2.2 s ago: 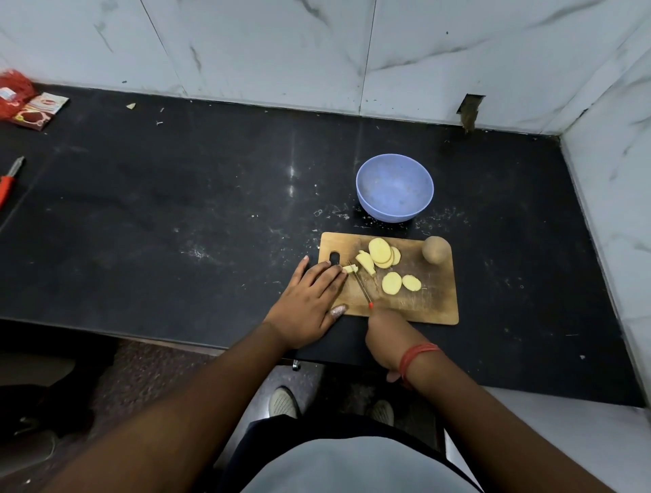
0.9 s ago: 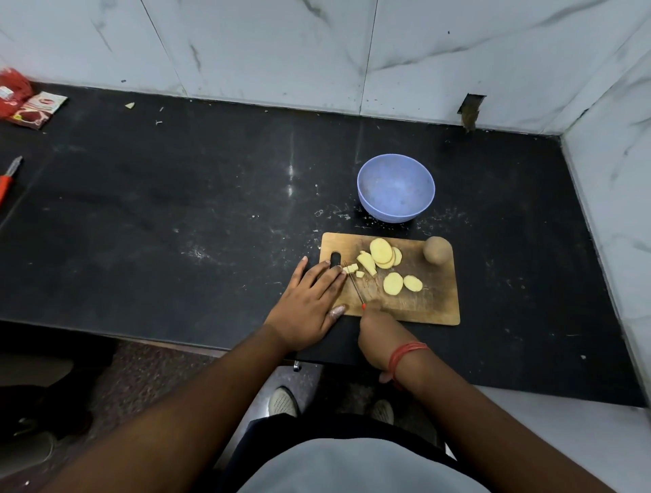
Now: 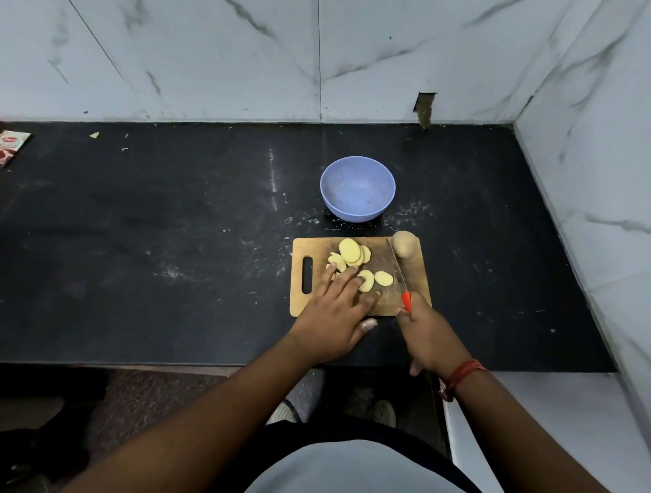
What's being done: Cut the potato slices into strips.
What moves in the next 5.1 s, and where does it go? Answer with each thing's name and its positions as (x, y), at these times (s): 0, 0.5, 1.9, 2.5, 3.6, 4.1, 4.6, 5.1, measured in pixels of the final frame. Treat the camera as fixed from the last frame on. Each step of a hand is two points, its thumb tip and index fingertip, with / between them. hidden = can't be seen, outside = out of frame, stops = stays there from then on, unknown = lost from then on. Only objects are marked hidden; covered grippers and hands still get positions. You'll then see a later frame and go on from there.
knife with orange handle: (403, 285) (404, 287) (371, 308) (374, 317) (370, 312) (366, 306) (380, 333) (393, 325)
left hand: (372, 319)/(371, 291) (371, 311)/(360, 280) (352, 324)/(352, 289) stops
right hand: (399, 307)/(398, 308) (399, 310)/(398, 310) (370, 344)/(376, 334) (386, 361)/(385, 341) (381, 351)/(381, 334) (372, 339)/(377, 328) (394, 371)/(394, 358) (400, 355)/(402, 354)

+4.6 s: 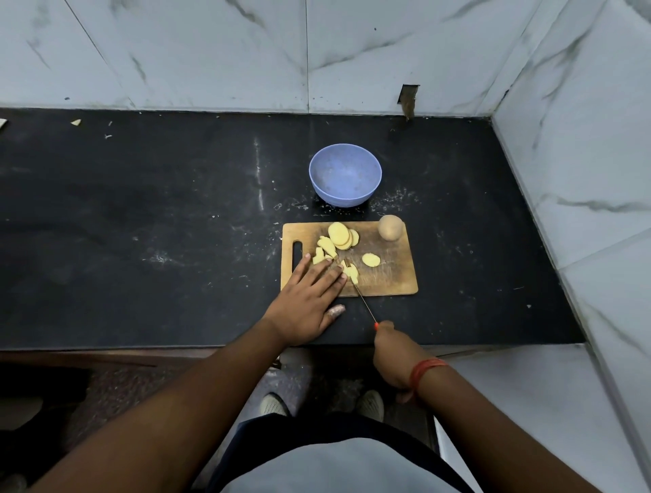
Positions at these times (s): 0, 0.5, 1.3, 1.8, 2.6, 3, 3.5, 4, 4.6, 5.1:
knife with orange handle: (369, 311) (382, 302) (369, 299) (366, 298) (363, 298) (358, 298) (385, 303) (392, 297) stops
larger oval potato slice: (351, 273) (360, 265) stops
left hand: (343, 305)/(341, 274) (342, 306)/(344, 272) (345, 306)/(339, 268) (343, 313)/(339, 274) (342, 312)/(338, 274) (342, 311)/(338, 273) (348, 311)/(346, 274) (349, 302)/(345, 269) (365, 297)/(354, 265) (367, 294)/(355, 272)
right hand: (383, 346)/(383, 335) (389, 330)/(391, 330) (376, 322)/(376, 322) (378, 332)/(375, 320) (373, 328)/(372, 319) (369, 333)/(368, 316) (383, 328)/(387, 335) (390, 318)/(393, 323) stops

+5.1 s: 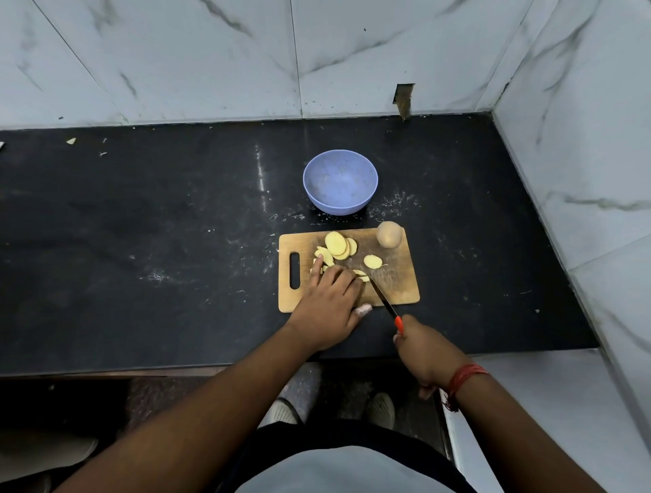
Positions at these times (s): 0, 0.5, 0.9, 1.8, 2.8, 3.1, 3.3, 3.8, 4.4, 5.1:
knife with orange handle: (390, 309) (380, 310) (386, 316) (396, 320) (377, 300) (374, 300) (372, 300) (370, 301) (376, 315) (417, 300)
left hand: (367, 306)/(354, 282) (362, 313)/(355, 280) (362, 313)/(355, 280) (364, 311)/(358, 281) (360, 304)/(349, 273) (361, 299)/(350, 272) (361, 298)/(351, 272) (357, 295)/(349, 273) (358, 294)/(349, 274) (372, 296)/(371, 276)
right hand: (396, 331)/(399, 334) (395, 346)/(391, 333) (402, 352)/(399, 343) (404, 344)/(406, 347) (388, 328)/(387, 325) (382, 336)/(385, 322) (383, 336)/(387, 322) (378, 330)/(379, 324) (387, 350)/(389, 343) (412, 324)/(411, 329)

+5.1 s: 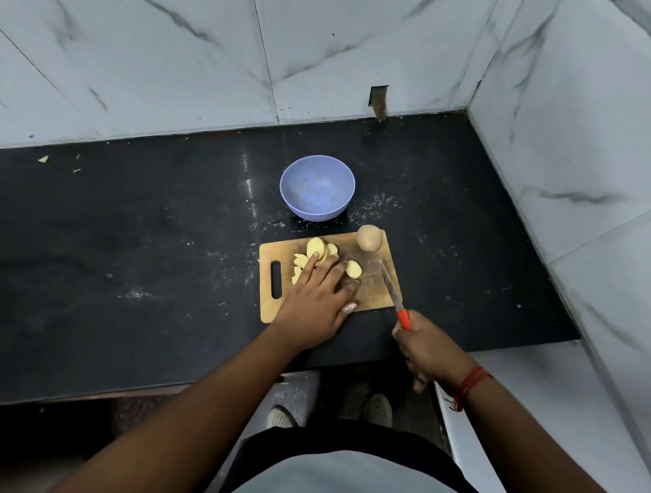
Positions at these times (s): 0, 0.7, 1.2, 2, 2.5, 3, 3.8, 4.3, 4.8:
knife with orange handle: (398, 303) (394, 294) (376, 293) (368, 293) (367, 295) (369, 296) (364, 291) (371, 301) (366, 299)
right hand: (393, 327)/(393, 332) (390, 321)/(393, 326) (377, 311)/(376, 307) (376, 317)/(376, 307) (378, 325)/(375, 313) (380, 325)/(377, 311) (370, 319)/(371, 298) (378, 325)/(377, 321) (374, 327)/(372, 316)

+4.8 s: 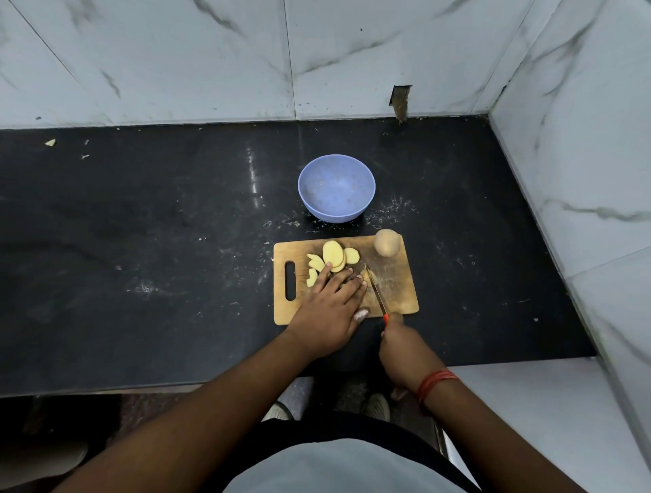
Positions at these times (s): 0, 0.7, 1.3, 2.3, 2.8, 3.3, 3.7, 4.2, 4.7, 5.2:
knife with orange handle: (382, 306) (370, 303) (375, 296) (387, 316) (397, 300) (397, 286) (404, 296) (403, 330) (396, 326) (400, 333)
small potato end slice: (365, 278) (368, 278) (367, 277) (368, 279) (368, 287) (378, 293) stops
left hand: (365, 309)/(361, 282) (363, 308)/(361, 281) (362, 308)/(362, 281) (367, 306)/(361, 280) (363, 311)/(361, 289) (370, 325)/(372, 300) (368, 330)/(370, 301) (373, 329)/(373, 299) stops
right hand: (390, 336)/(387, 323) (374, 338)/(378, 314) (375, 322)/(381, 311) (382, 342)/(387, 343) (389, 316)/(390, 320) (392, 307)/(391, 309) (399, 316)/(402, 314) (403, 351)/(406, 352) (404, 360)/(404, 350) (405, 359)/(407, 361)

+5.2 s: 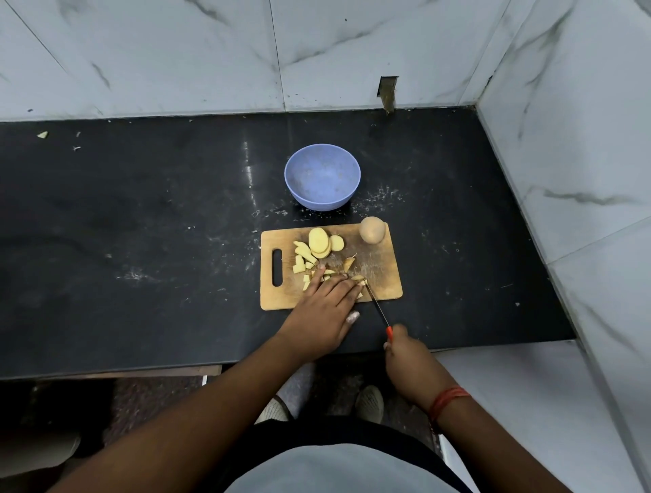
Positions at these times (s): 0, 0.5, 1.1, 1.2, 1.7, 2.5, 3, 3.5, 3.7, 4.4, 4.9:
knife with orange handle: (382, 316) (378, 315) (403, 312) (404, 311) (400, 300) (383, 306) (383, 304) (380, 306) (380, 307) (382, 313) (378, 307)
left hand: (357, 312)/(356, 284) (357, 309)/(357, 284) (359, 325)/(363, 293) (357, 324)/(360, 293) (376, 310)/(370, 274) (360, 313)/(354, 283) (356, 310)/(350, 278) (358, 312)/(355, 280) (360, 314)/(356, 281) (358, 310)/(356, 280) (357, 307)/(356, 281)
right hand: (387, 341)/(389, 343) (386, 348)/(384, 343) (397, 335)/(403, 346) (397, 332)/(404, 342) (394, 322)/(398, 332) (379, 329)/(386, 337) (379, 327)/(385, 335) (382, 325)/(386, 329) (384, 329)/(386, 330) (392, 350)/(391, 341) (382, 331)/(384, 333)

